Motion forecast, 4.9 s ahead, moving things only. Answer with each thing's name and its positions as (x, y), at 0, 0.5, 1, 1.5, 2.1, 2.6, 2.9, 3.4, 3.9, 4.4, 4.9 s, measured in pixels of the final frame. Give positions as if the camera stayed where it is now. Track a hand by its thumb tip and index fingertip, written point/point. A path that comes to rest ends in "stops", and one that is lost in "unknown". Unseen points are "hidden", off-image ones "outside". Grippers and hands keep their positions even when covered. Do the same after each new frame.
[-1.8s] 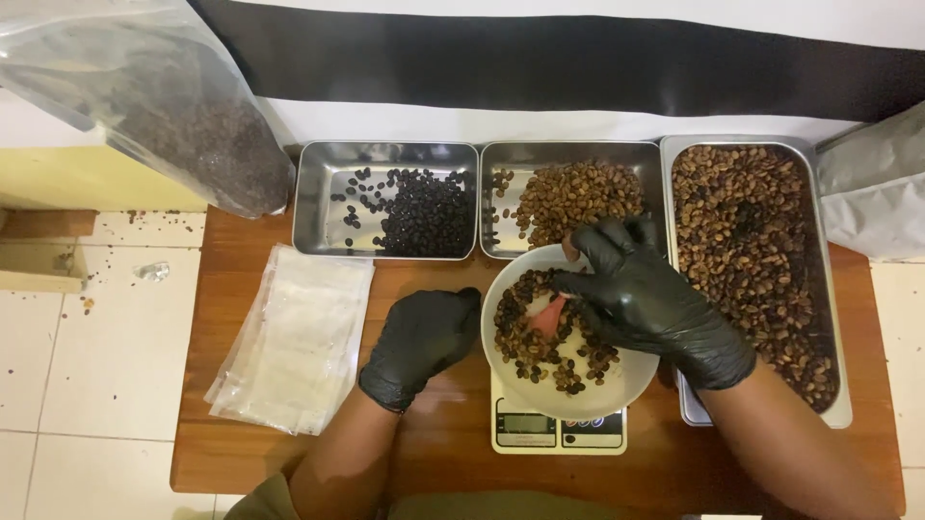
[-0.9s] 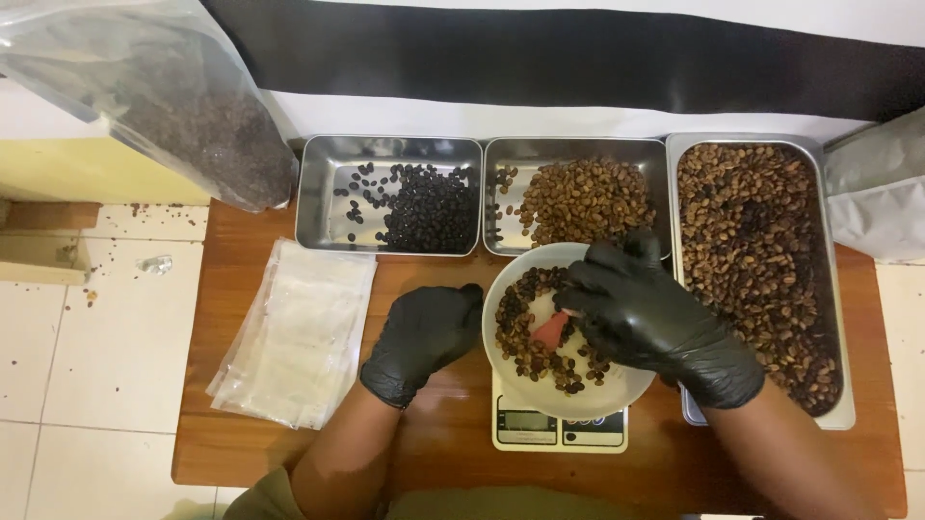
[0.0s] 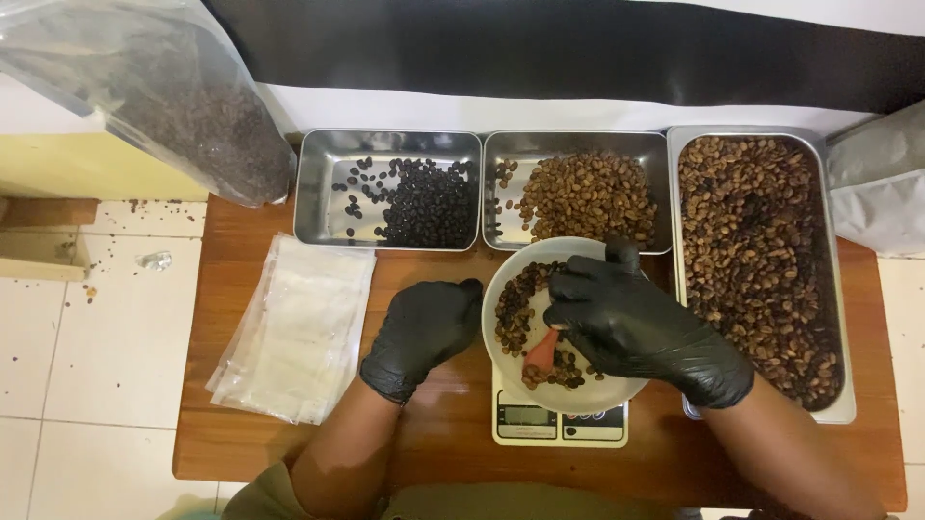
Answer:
small red spoon: (545, 351) (552, 362) (568, 337) (638, 220) (605, 231) (558, 294) (552, 297) (553, 299) (558, 298) (548, 304) (541, 303)
left hand: (487, 305)/(483, 291) (485, 304)/(478, 301) (487, 304)/(477, 299) (483, 306)/(459, 319) (480, 305)/(462, 317) (489, 310)/(481, 289) (490, 310)/(483, 292) (485, 306)/(481, 301) (487, 307)/(481, 290) stops
right hand: (559, 346)/(535, 313) (569, 354)/(549, 342) (607, 322)/(584, 316) (686, 213)/(674, 208) (661, 223)/(649, 221) (594, 284)/(579, 271) (580, 290)/(581, 275) (581, 290)/(590, 284) (578, 279)/(595, 274) (576, 308)/(562, 274) (577, 301)/(557, 272)

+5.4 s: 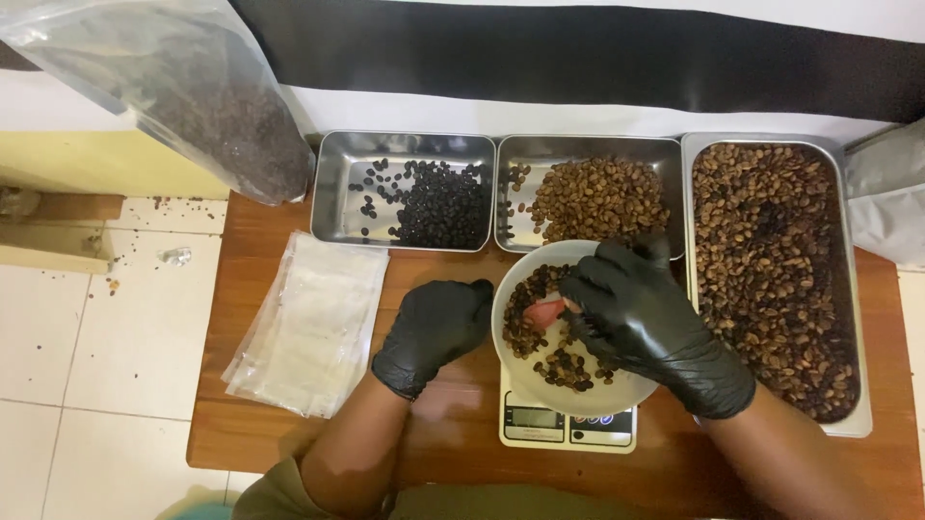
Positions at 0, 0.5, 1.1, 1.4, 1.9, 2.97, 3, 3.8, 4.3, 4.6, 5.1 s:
small red spoon: (545, 312) (544, 310) (554, 310) (549, 313) (539, 325) (542, 345) (542, 345) (612, 254) (607, 240) (562, 316) (549, 302)
left hand: (497, 311)/(491, 290) (499, 303)/(491, 289) (498, 310)/(491, 294) (497, 310)/(493, 292) (500, 308)/(488, 298) (500, 309)/(491, 299) (499, 309)/(491, 300) (494, 300)/(467, 321) (494, 308)/(470, 320) (494, 304)/(495, 293) (497, 307)/(488, 298)
right hand: (587, 304)/(571, 280) (574, 329)/(551, 282) (577, 300)/(578, 290) (579, 310)/(565, 290) (560, 323)/(553, 294) (575, 341)/(550, 311) (578, 342)/(549, 307) (654, 244)/(646, 245) (642, 260)/(638, 245) (601, 308)/(576, 285) (581, 316)/(570, 294)

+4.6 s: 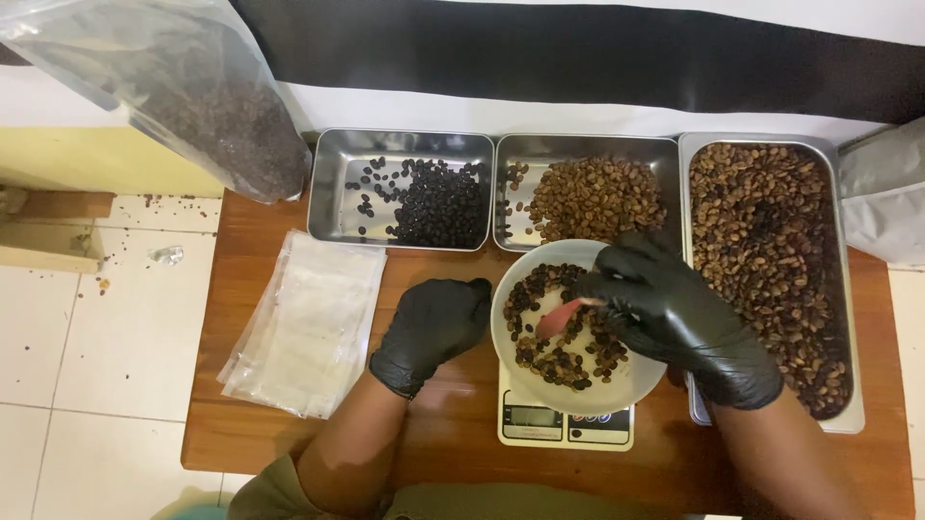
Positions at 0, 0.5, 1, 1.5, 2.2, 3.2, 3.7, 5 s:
small red spoon: (559, 316) (546, 302) (539, 305) (546, 310) (559, 306) (566, 309) (555, 321) (548, 322)
right hand: (598, 308)/(573, 285) (579, 316)/(568, 294) (582, 309)/(578, 291) (591, 292)/(583, 289) (603, 292)/(591, 284) (599, 290)/(596, 282) (589, 301)/(587, 290) (590, 293)/(573, 296)

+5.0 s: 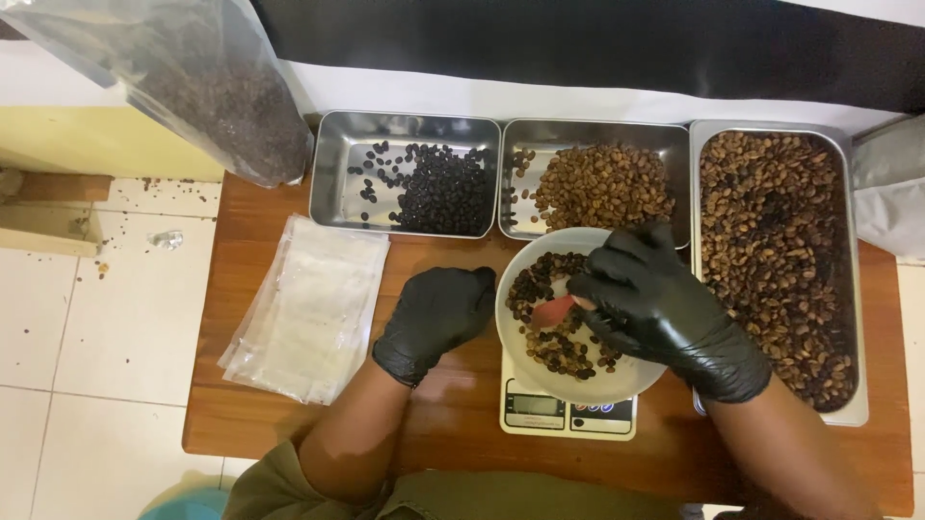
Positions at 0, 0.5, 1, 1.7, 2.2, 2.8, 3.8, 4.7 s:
small red spoon: (554, 311) (547, 307) (546, 316) (543, 321) (549, 335) (575, 335) (595, 275) (597, 274)
left hand: (497, 294)/(490, 286) (500, 297)/(491, 283) (500, 293)/(489, 290) (501, 296)/(487, 288) (497, 293)/(491, 283) (499, 293)/(492, 284) (527, 302)/(526, 259) (588, 347)/(580, 301)
right hand: (597, 282)/(579, 285) (596, 287)/(584, 295) (592, 294)/(577, 297) (597, 296)/(560, 292) (573, 307)/(557, 305) (587, 325)/(583, 318) (631, 245)/(617, 238) (629, 257)/(616, 245)

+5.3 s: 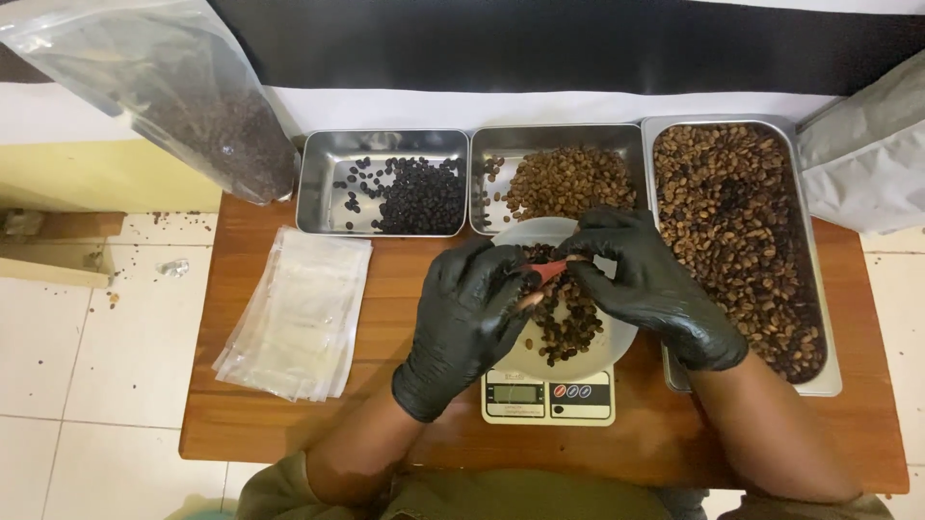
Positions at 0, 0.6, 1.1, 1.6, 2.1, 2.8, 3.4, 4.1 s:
small red spoon: (549, 270) (551, 271) (551, 254) (575, 217) (617, 179) (577, 294) (569, 310) (569, 301)
left hand: (538, 292)/(539, 272) (549, 313)/(542, 307) (553, 336)/(539, 336) (545, 354)/(543, 342) (547, 341)/(532, 334) (473, 255)/(471, 223) (477, 271)/(481, 298) (482, 271)/(484, 292)
right hand: (568, 254)/(558, 256) (562, 255)/(552, 251) (581, 238)/(575, 243) (610, 210)/(609, 197) (652, 195)/(654, 175) (618, 289)/(604, 278) (599, 303)/(600, 299) (609, 289)/(601, 285)

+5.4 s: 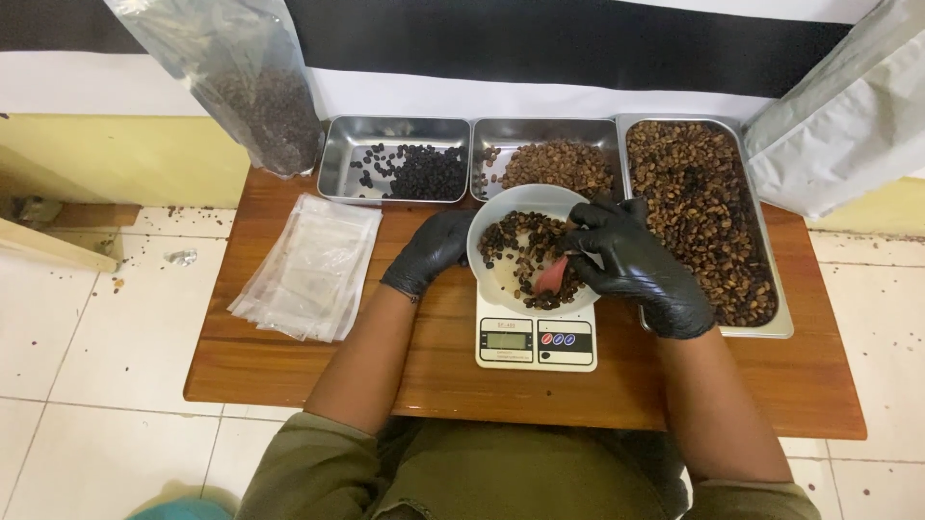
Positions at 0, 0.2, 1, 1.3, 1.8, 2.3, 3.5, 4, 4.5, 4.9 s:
small red spoon: (552, 276) (556, 281) (589, 212) (554, 138) (520, 165) (553, 226) (561, 242) (563, 239) (558, 243) (555, 237)
left hand: (481, 225)/(480, 248) (483, 224)/(482, 249) (484, 229)/(499, 223) (480, 229)/(496, 224) (477, 222)/(490, 215) (477, 221)/(483, 227) (469, 222)/(478, 232) stops
right hand: (570, 261)/(566, 252) (573, 263)/(570, 262) (617, 190)/(602, 197) (577, 128)/(573, 125) (552, 152)/(553, 144) (577, 208)/(569, 202) (607, 238)/(580, 230) (602, 236)/(581, 224) (601, 234)/(577, 224) (595, 230)/(573, 219)

